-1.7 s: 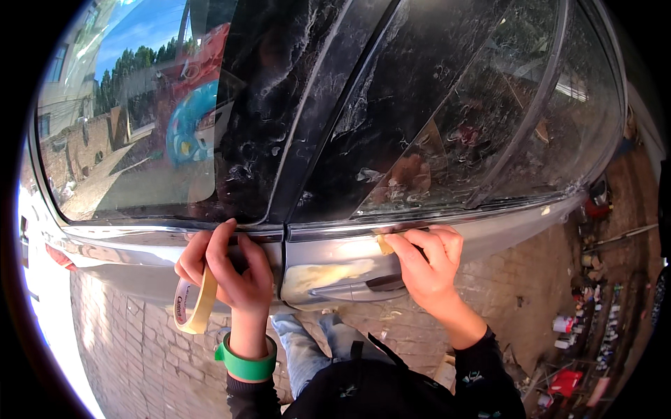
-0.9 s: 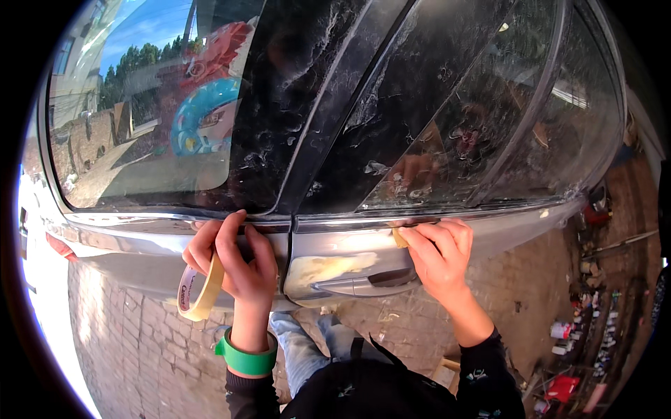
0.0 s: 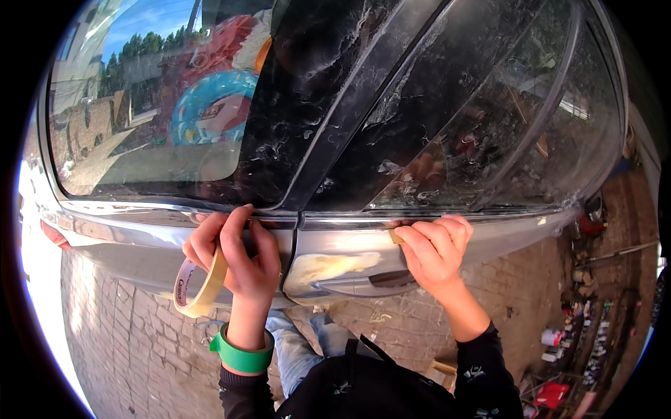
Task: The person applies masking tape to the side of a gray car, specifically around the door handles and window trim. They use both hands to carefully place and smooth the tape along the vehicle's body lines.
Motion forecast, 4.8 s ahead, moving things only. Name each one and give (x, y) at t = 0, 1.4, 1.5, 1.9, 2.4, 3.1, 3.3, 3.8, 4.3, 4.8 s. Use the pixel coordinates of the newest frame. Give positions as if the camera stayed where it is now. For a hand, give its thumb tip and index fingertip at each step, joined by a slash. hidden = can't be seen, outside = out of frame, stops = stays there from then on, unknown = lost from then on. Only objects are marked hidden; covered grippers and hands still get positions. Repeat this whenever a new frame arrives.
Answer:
small folded yellowish piece of tape or sandpaper: (396, 237) (371, 239) (379, 238) (386, 238) (372, 240) (366, 237) (372, 232) (369, 237) (367, 240) (363, 240)
right hand: (400, 235)/(399, 228) (382, 234)/(382, 233) (385, 234)/(383, 232) (395, 237)/(391, 227) (384, 244)/(375, 230) (377, 243)/(372, 230) (381, 239)/(378, 232) (384, 244)/(377, 230) (384, 250)/(374, 231) (377, 242)/(368, 231)

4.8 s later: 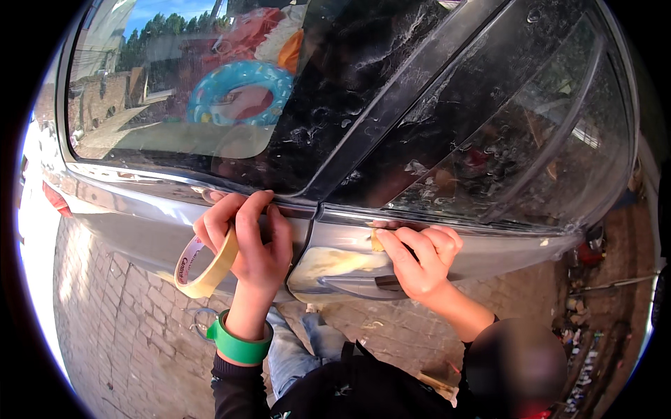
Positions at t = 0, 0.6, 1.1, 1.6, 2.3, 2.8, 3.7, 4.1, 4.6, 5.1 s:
beige masking tape roll: (206, 263) (196, 283) (311, 383) (337, 361) (340, 359) (352, 337) (328, 325) (309, 321) (198, 246) (199, 250)
small folded yellowish piece of tape or sandpaper: (376, 241) (403, 273) (426, 346) (429, 361) (436, 358) (425, 352) (407, 332) (390, 330) (414, 236) (407, 239)
left hand: (265, 206)/(265, 194) (263, 228)/(265, 223) (398, 353)/(419, 353) (416, 372)/(425, 359) (426, 360)/(428, 357) (424, 355)/(422, 351) (396, 342)/(393, 338) (387, 336)/(383, 332) (280, 193)/(258, 162) (261, 183)/(237, 154)
right hand: (389, 244)/(383, 232) (399, 279)/(405, 272) (413, 353)/(420, 342) (416, 369)/(428, 357) (432, 365)/(439, 356) (429, 349)/(430, 349) (402, 339)/(403, 330) (382, 335)/(383, 327) (415, 241)/(422, 236) (417, 243)/(418, 234)

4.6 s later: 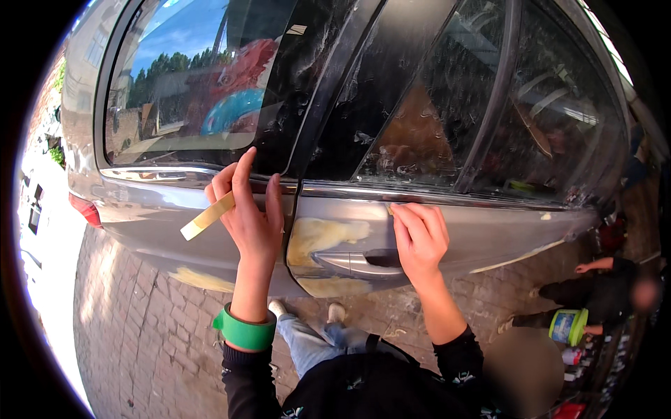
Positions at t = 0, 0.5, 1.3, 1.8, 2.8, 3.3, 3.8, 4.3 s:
beige masking tape roll: (209, 216) (210, 222) (208, 220) (207, 218) (230, 282) (213, 239) stops
small folded yellowish piece of tape or sandpaper: (391, 209) (386, 213) (374, 212) (326, 330) (309, 301) (367, 227) (364, 220) (367, 219)
left hand: (272, 178)/(252, 151) (259, 173)/(239, 149) (260, 175)/(240, 149) (256, 175)/(241, 152) (301, 294)/(302, 289) (270, 217)/(271, 192) stops
right hand: (395, 216)/(396, 206) (398, 219)/(393, 206) (386, 226)/(381, 209) (331, 330)/(328, 327) (307, 300)/(313, 293) (369, 235)/(370, 217) (369, 228)/(369, 209) (374, 228)/(373, 208)

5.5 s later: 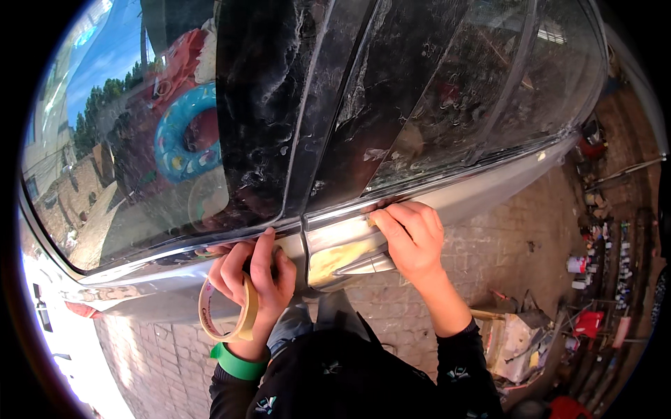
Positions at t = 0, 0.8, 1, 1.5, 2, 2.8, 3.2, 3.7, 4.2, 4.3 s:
small folded yellowish piece of tape or sandpaper: (371, 221) (369, 218) (371, 219) (408, 214) (399, 219) (390, 217) hidden hidden hidden hidden
left hand: (273, 252)/(265, 230) (274, 252)/(266, 230) (274, 251)/(266, 231) (266, 254)/(258, 233) (258, 258)/(249, 235) (260, 263)/(253, 238) (260, 259)/(247, 237) (257, 257)/(248, 235) (253, 257)/(248, 234) (260, 256)/(252, 234)
right hand: (383, 226)/(378, 210) (380, 227)/(377, 209) (379, 231)/(375, 211) (409, 219)/(409, 206) (403, 224)/(401, 209) (392, 211)/(393, 206) (391, 211)/(392, 206) (388, 217)/(385, 206) (380, 219)/(377, 210) (394, 216)/(392, 204)

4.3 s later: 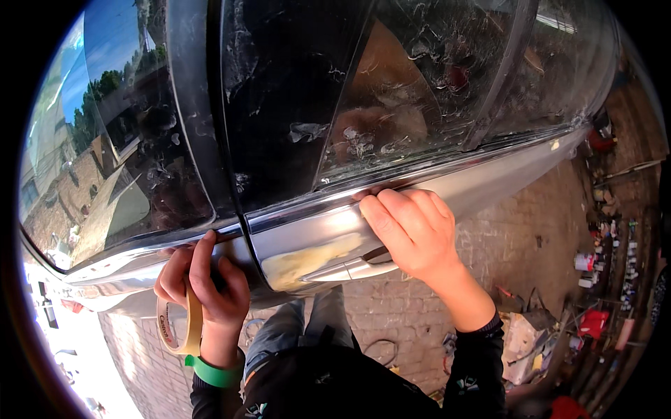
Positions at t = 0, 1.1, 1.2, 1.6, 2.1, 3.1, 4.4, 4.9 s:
beige masking tape roll: (178, 318) (182, 325) (183, 325) (180, 325) (180, 327) (184, 325) (183, 332) (183, 331)
small folded yellowish piece of tape or sandpaper: hidden (389, 201) (389, 201) (368, 212) (359, 213) (362, 210) (349, 223) (367, 215)
left hand: (216, 257)/(204, 233) (222, 258)/(185, 231) (223, 257)/(185, 231) (221, 257)/(182, 233) (222, 256)/(182, 234) (228, 252)/(186, 235) (227, 258)/(180, 243) (223, 259)/(176, 242)
right hand: (375, 213)/(370, 198) (402, 202)/(392, 188) (402, 201)/(394, 188) (381, 208)/(372, 195) (378, 213)/(369, 196) (379, 215)/(367, 196) (373, 220)/(359, 205) (385, 216)/(372, 202)

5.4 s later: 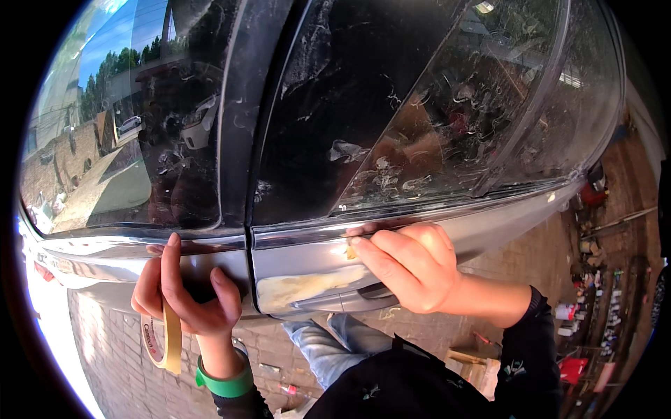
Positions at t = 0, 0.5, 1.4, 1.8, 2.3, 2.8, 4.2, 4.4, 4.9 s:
beige masking tape roll: (161, 335) (161, 334) (228, 341) (241, 330) (243, 335) (244, 332) (246, 332) (246, 331) (250, 320)
small folded yellowish piece of tape or sandpaper: (351, 250) (335, 250) (394, 235) (392, 240) (389, 244) (417, 253) (396, 241) (396, 241) (413, 256)
left hand: (213, 267)/(168, 235) (213, 261)/(169, 230) (277, 272)/(270, 250) (294, 262)/(283, 235) (305, 265)/(292, 240) (300, 262)/(289, 235) (305, 264)/(297, 239) (305, 264)/(294, 239) (307, 256)/(301, 235)
right hand: (377, 255)/(370, 235) (362, 252)/(352, 237) (408, 242)/(404, 229) (401, 246)/(398, 228) (404, 251)/(398, 232) (413, 251)/(415, 238) (413, 246)/(403, 227) (410, 245)/(399, 228) (414, 260)/(411, 249)

